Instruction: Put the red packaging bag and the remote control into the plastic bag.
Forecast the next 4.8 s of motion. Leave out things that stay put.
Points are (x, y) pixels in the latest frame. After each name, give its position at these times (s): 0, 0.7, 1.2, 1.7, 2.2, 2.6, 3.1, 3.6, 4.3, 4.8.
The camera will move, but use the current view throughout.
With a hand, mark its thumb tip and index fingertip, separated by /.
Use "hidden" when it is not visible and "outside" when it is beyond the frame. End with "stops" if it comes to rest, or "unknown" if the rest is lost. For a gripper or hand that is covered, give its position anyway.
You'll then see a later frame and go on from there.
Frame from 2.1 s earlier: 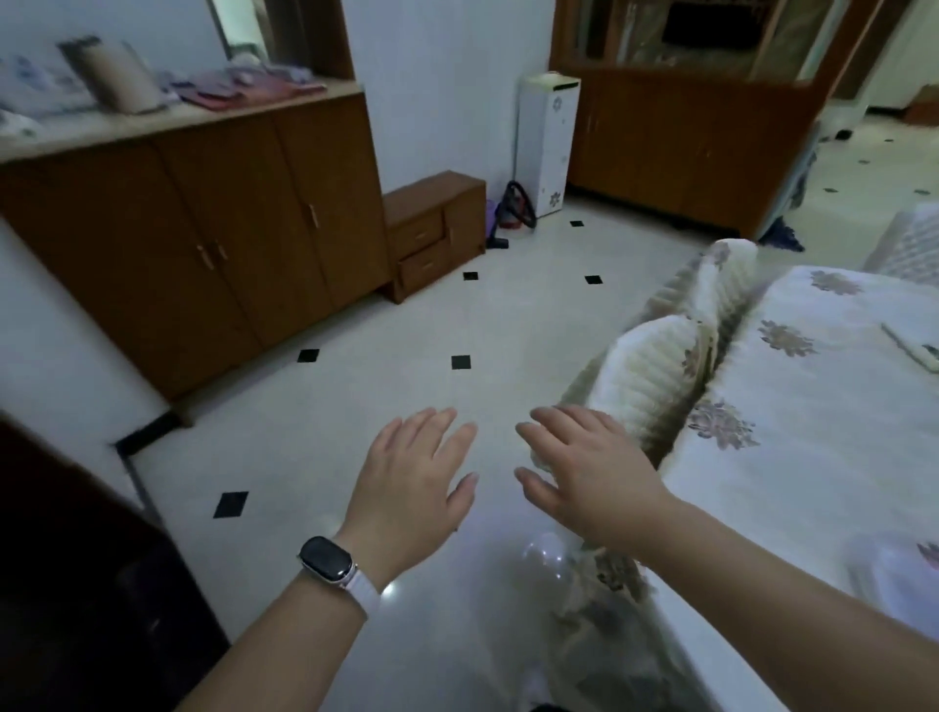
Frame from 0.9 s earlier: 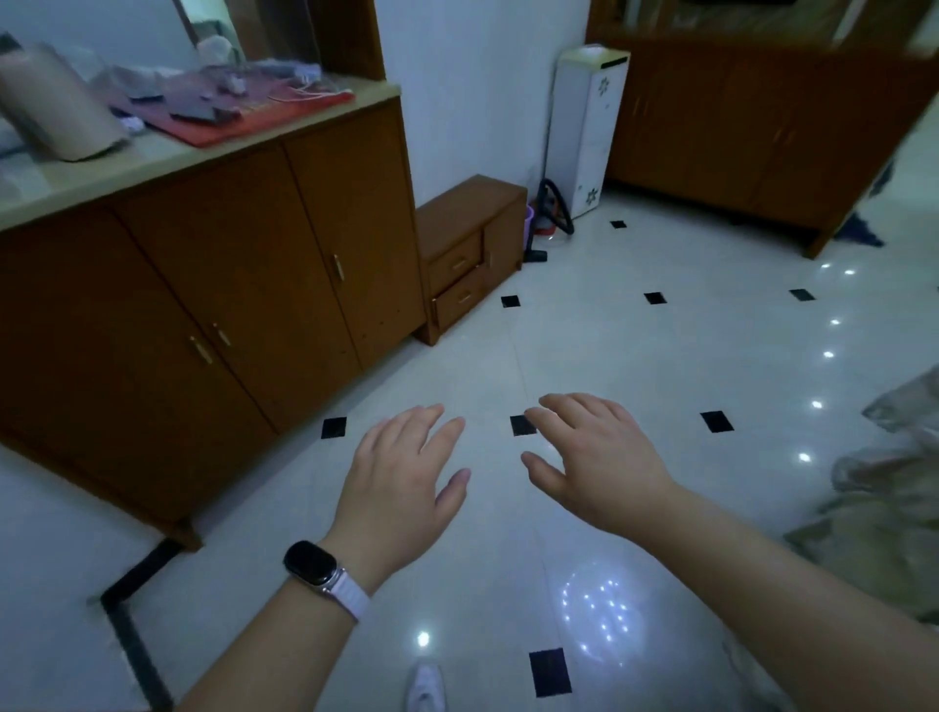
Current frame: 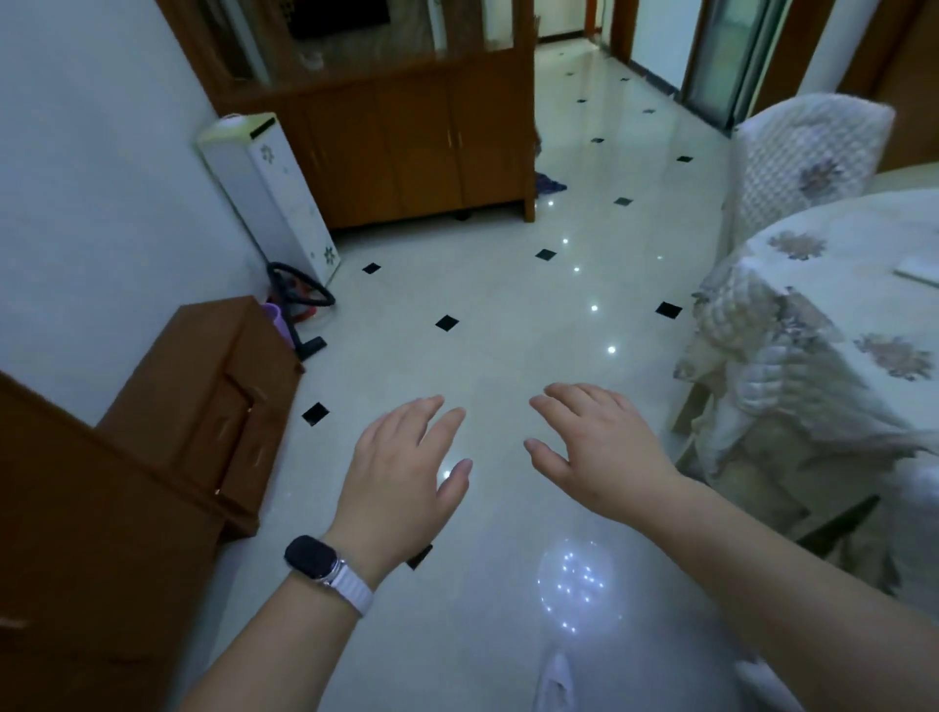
white remote control: outside outside outside outside outside outside outside outside outside (934, 266)
left hand: (460, 461)/(450, 418) (588, 260)/(588, 238) (605, 170)/(610, 159) (654, 142)/(661, 134) (727, 107)/(737, 100) (808, 119)/(827, 113) (891, 118)/(914, 125) outside outside outside
right hand: (536, 441)/(546, 413) (654, 256)/(668, 249) (647, 174)/(663, 174) (691, 144)/(705, 149) (760, 117)/(775, 123) (833, 137)/(851, 150) (879, 151)/(900, 168) (918, 225)/(932, 245) outside outside

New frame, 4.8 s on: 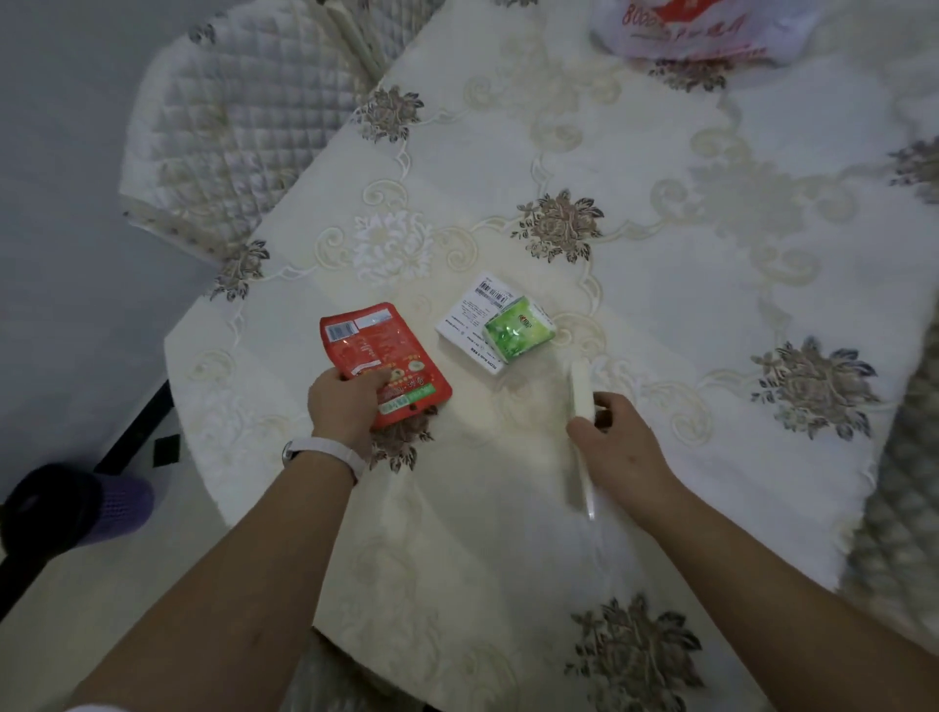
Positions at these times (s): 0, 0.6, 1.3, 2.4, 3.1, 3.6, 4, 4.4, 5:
red packaging bag: (384, 361) (365, 565) outside outside outside outside outside outside outside
white remote control: (584, 433) (638, 710) outside outside outside outside outside outside outside
left hand: (392, 370)/(378, 365) (366, 578)/(353, 544) outside outside outside outside outside outside outside
right hand: (571, 419)/(579, 396) (605, 670)/(613, 657) outside unknown

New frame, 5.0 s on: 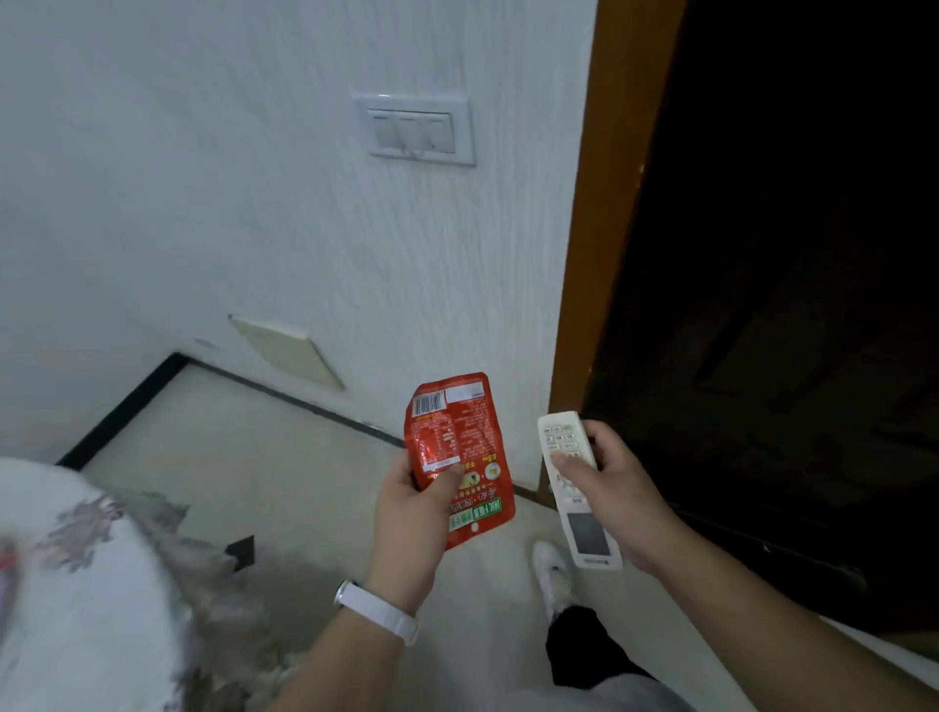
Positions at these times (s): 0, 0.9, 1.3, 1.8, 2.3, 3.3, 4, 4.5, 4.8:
red packaging bag: (459, 457) (227, 346) (67, 330) outside outside outside outside outside outside
white remote control: (578, 490) (309, 310) (143, 292) outside outside outside outside outside outside
left hand: (461, 463)/(451, 443) (231, 345)/(215, 339) (65, 326)/(48, 323) outside outside outside outside outside outside
right hand: (554, 451)/(558, 424) (288, 303)/(284, 296) (120, 289)/(119, 283) outside outside outside outside outside outside

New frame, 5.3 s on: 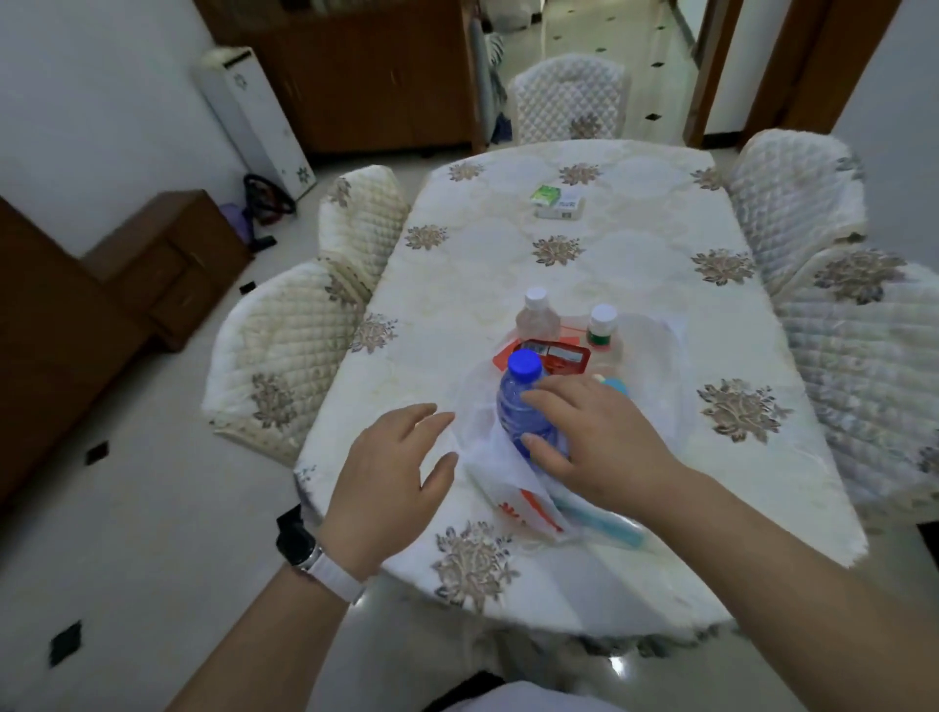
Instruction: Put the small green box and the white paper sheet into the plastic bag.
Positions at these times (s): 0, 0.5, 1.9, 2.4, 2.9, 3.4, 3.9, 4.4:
left hand: (449, 455)/(445, 420) (263, 491)/(268, 456) outside outside/(5, 264) (68, 206)/(77, 196) (181, 153)/(191, 147) (269, 115)/(279, 109) (339, 76)/(350, 71)
right hand: (530, 440)/(532, 407) (335, 469)/(352, 439) outside/(9, 319) (45, 266)/(62, 257) (92, 207)/(114, 201) (198, 158)/(217, 157) (281, 121)/(299, 121) (340, 80)/(357, 82)

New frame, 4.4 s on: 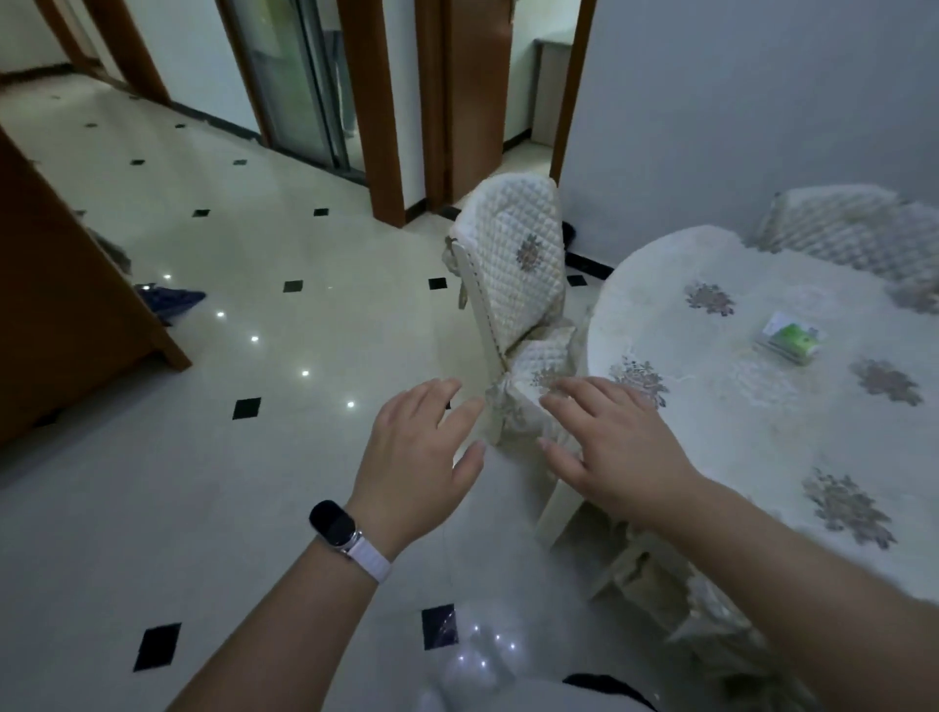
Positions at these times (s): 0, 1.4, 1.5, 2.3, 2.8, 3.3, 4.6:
small green box: (795, 341) (795, 341) (795, 341) (796, 338) (801, 349) (864, 371) outside
flat white paper box with barcode: (784, 332) (784, 332) (784, 332) (794, 335) (797, 337) (842, 349) outside
left hand: (474, 437)/(469, 403) (753, 298)/(760, 291) (759, 300)/(764, 296) (780, 333)/(809, 315) (796, 323)/(806, 320) (830, 335)/(848, 323) outside
right hand: (547, 443)/(553, 408) (797, 339)/(811, 347) (801, 340)/(813, 352) (784, 340)/(816, 340) (799, 352)/(804, 356) (859, 381)/(861, 378) outside

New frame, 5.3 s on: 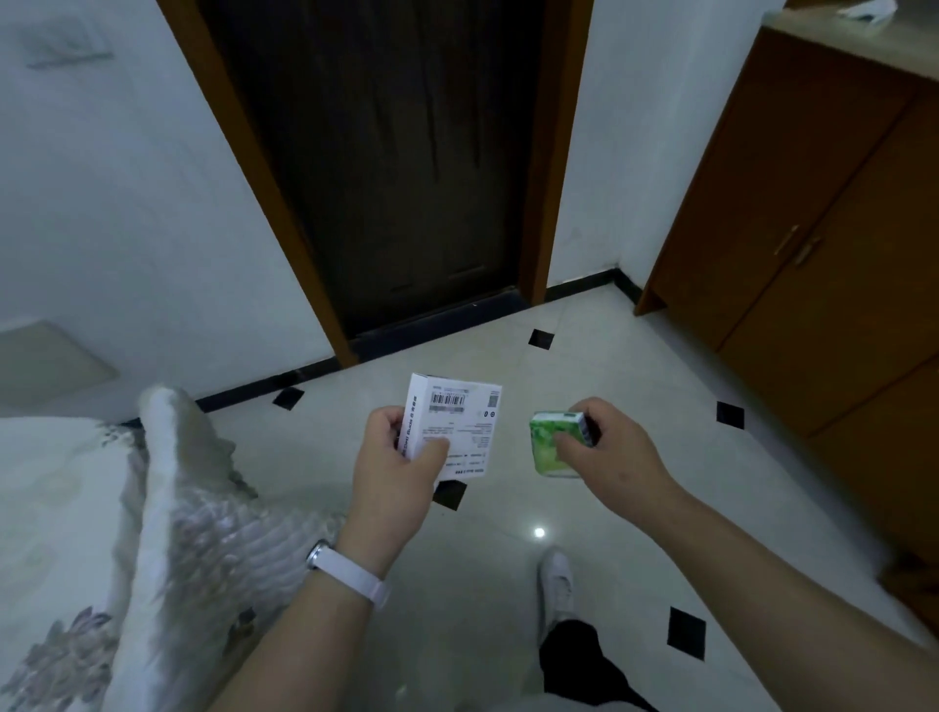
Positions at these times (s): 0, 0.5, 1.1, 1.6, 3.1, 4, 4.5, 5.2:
small green box: (560, 443) (546, 269) (369, 213) (233, 193) outside outside outside outside
flat white paper box with barcode: (450, 427) (462, 272) (304, 243) (171, 217) outside outside outside outside
left hand: (438, 438)/(420, 418) (456, 276)/(445, 258) (300, 247)/(285, 232) (165, 218)/(145, 208) outside outside outside outside
right hand: (562, 436)/(568, 437) (544, 268)/(549, 270) (368, 211)/(370, 209) (229, 188)/(233, 188) outside outside outside outside

